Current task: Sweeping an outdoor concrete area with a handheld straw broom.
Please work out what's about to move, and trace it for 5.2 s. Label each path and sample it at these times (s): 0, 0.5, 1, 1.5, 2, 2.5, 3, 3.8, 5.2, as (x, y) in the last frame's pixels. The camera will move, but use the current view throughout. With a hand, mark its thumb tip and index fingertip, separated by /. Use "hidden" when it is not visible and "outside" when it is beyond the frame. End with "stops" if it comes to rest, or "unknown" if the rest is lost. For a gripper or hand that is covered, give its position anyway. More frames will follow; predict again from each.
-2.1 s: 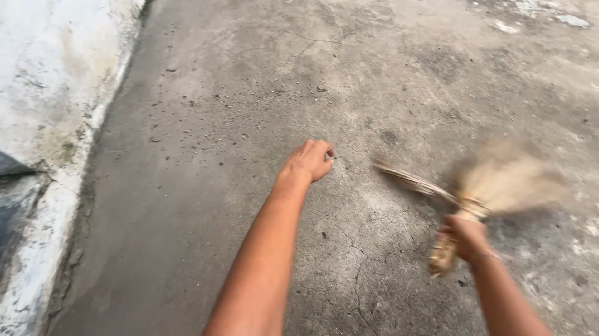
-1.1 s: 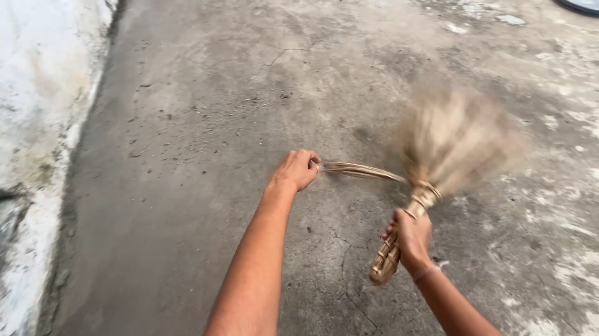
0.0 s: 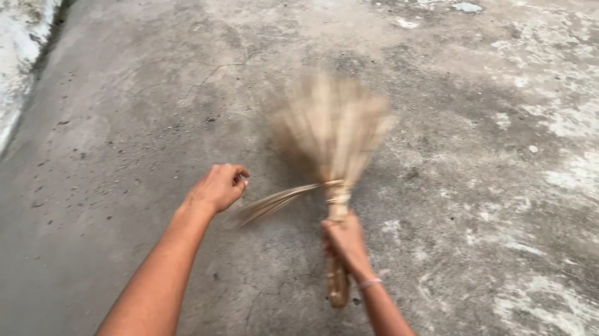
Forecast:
straw hand broom: (336, 173) (526, 221) (324, 164) (343, 181) (351, 182) (347, 183) (368, 168) (354, 168) (417, 161)
left hand: (245, 183)/(247, 175) (314, 181)/(317, 176) (291, 187)/(292, 180) (306, 181)/(306, 186) (319, 171)/(317, 172) (320, 167)/(311, 167) (322, 166)/(317, 172) (309, 137)/(313, 145) (366, 154)/(335, 152)
right hand: (328, 224)/(330, 227) (466, 236)/(469, 237) (322, 203)/(324, 205) (355, 233)/(349, 226) (366, 239)/(358, 228) (358, 239)/(350, 228) (361, 211)/(360, 204) (365, 229)/(359, 219) (397, 218)/(401, 210)

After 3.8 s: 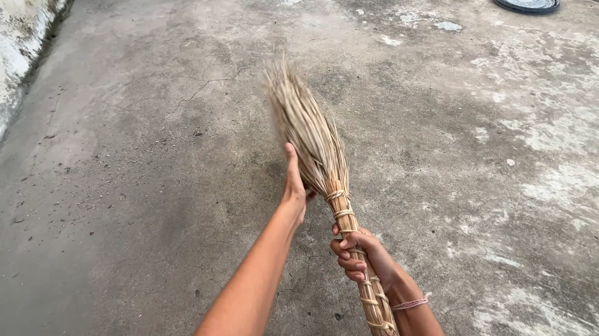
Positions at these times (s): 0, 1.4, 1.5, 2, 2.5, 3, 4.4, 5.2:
straw hand broom: (333, 183) (394, 176) (419, 178) (487, 231) (307, 180) (374, 163) (514, 157) (410, 145)
left hand: (289, 152)/(295, 159) (346, 168)/(317, 166) (347, 179)/(321, 172) (312, 206)/(305, 193) (289, 201)/(286, 191) (262, 147)/(260, 140) (352, 161)/(354, 156) (354, 170)/(356, 166)
right hand: (343, 244)/(337, 234) (375, 233)/(379, 225) (399, 230)/(401, 224) (434, 257)/(440, 256) (308, 222)/(311, 220) (358, 208)/(360, 210) (490, 221)/(517, 211) (405, 182)/(415, 176)

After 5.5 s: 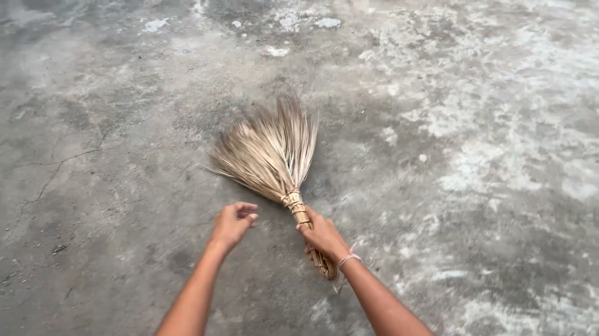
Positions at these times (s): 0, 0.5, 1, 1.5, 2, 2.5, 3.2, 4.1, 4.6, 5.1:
straw hand broom: (284, 183) (448, 141) (450, 158) (315, 163) (520, 152) (551, 183) (440, 155) (328, 164) (419, 146) outside
left hand: (255, 216)/(255, 208) (304, 171)/(303, 165) (325, 181)/(325, 174) (308, 174)/(309, 166) (346, 174)/(348, 167) (380, 187)/(383, 180) (346, 170)/(348, 163) (344, 166)/(345, 159) (352, 164)/(355, 156) (383, 152)/(387, 147)
right hand: (302, 224)/(306, 204) (430, 186)/(450, 170) (427, 191)/(427, 193) (329, 204)/(323, 192) (500, 194)/(513, 184) (522, 208)/(518, 210) (432, 202)/(442, 190) (339, 211)/(340, 197) (431, 192)/(431, 177) (556, 210)/(555, 209)

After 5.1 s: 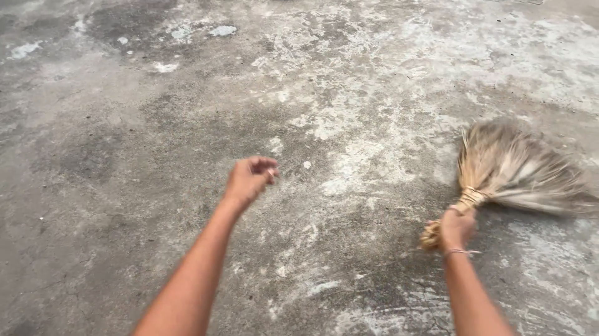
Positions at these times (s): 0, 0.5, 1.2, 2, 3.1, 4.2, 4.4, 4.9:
straw hand broom: (487, 185) (265, 171) (332, 162) outside (402, 106) (340, 108) (353, 107) (416, 105)
left hand: (271, 172)/(276, 165) (235, 114)/(237, 106) (306, 118)/(309, 112) (356, 149)/(359, 144) (332, 125)/(336, 119) (321, 98)/(324, 95) (331, 84)/(335, 80) (376, 100)/(379, 98)
right hand: (453, 205)/(453, 203) (284, 206)/(285, 189) (344, 209)/(346, 187) (571, 248)/(571, 246) (407, 142)/(409, 136) (350, 141)/(348, 135) (362, 141)/(363, 129) (417, 139)/(425, 130)

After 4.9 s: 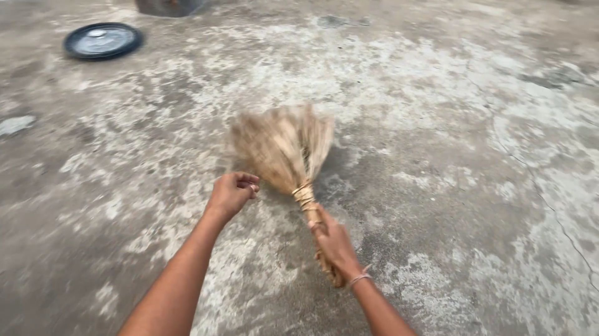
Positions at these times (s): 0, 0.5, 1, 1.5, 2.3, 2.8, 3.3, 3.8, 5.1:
straw hand broom: (298, 181) (440, 203) (331, 166) (361, 144) (325, 145) (271, 143) (440, 138) (374, 119) (405, 152)
left hand: (252, 187)/(255, 180) (277, 187)/(283, 179) (290, 186)/(291, 178) (294, 178)/(299, 172) (284, 161)/(287, 155) (251, 158)/(253, 153) (278, 157)/(281, 152) (282, 160)/(285, 155) (260, 161)/(263, 157)
right hand: (312, 224)/(318, 204) (420, 231)/(423, 224) (355, 195)/(353, 184) (381, 183)/(384, 168) (329, 178)/(326, 182) (289, 169)/(291, 159) (423, 158)/(424, 159) (367, 143)/(367, 141) (390, 181)/(400, 174)

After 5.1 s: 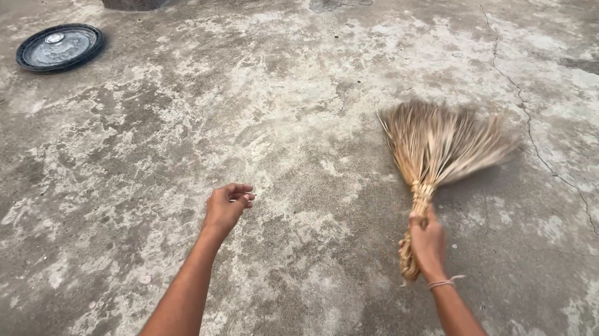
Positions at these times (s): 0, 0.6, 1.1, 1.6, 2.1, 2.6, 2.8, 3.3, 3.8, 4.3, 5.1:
straw hand broom: (427, 175) (203, 207) (310, 159) (396, 187) (192, 203) (243, 175) (330, 151) (492, 197) (341, 139) (361, 122) (429, 117)
left hand: (246, 199)/(249, 191) (202, 207)/(207, 199) (201, 196)/(207, 188) (213, 199)/(219, 192) (161, 178)/(166, 167) (171, 149)/(176, 141) (211, 137)/(217, 130) (266, 139)/(271, 135) (267, 126)/(272, 122) (262, 118)/(268, 114) (249, 125)/(255, 120)
right hand: (410, 214)/(421, 202) (218, 263)/(219, 248) (326, 204)/(332, 186) (385, 224)/(382, 236) (203, 243)/(208, 225) (260, 222)/(264, 199) (331, 198)/(344, 180) (467, 223)/(476, 218) (346, 181)/(349, 171) (378, 162)/(385, 148) (418, 147)/(419, 146)

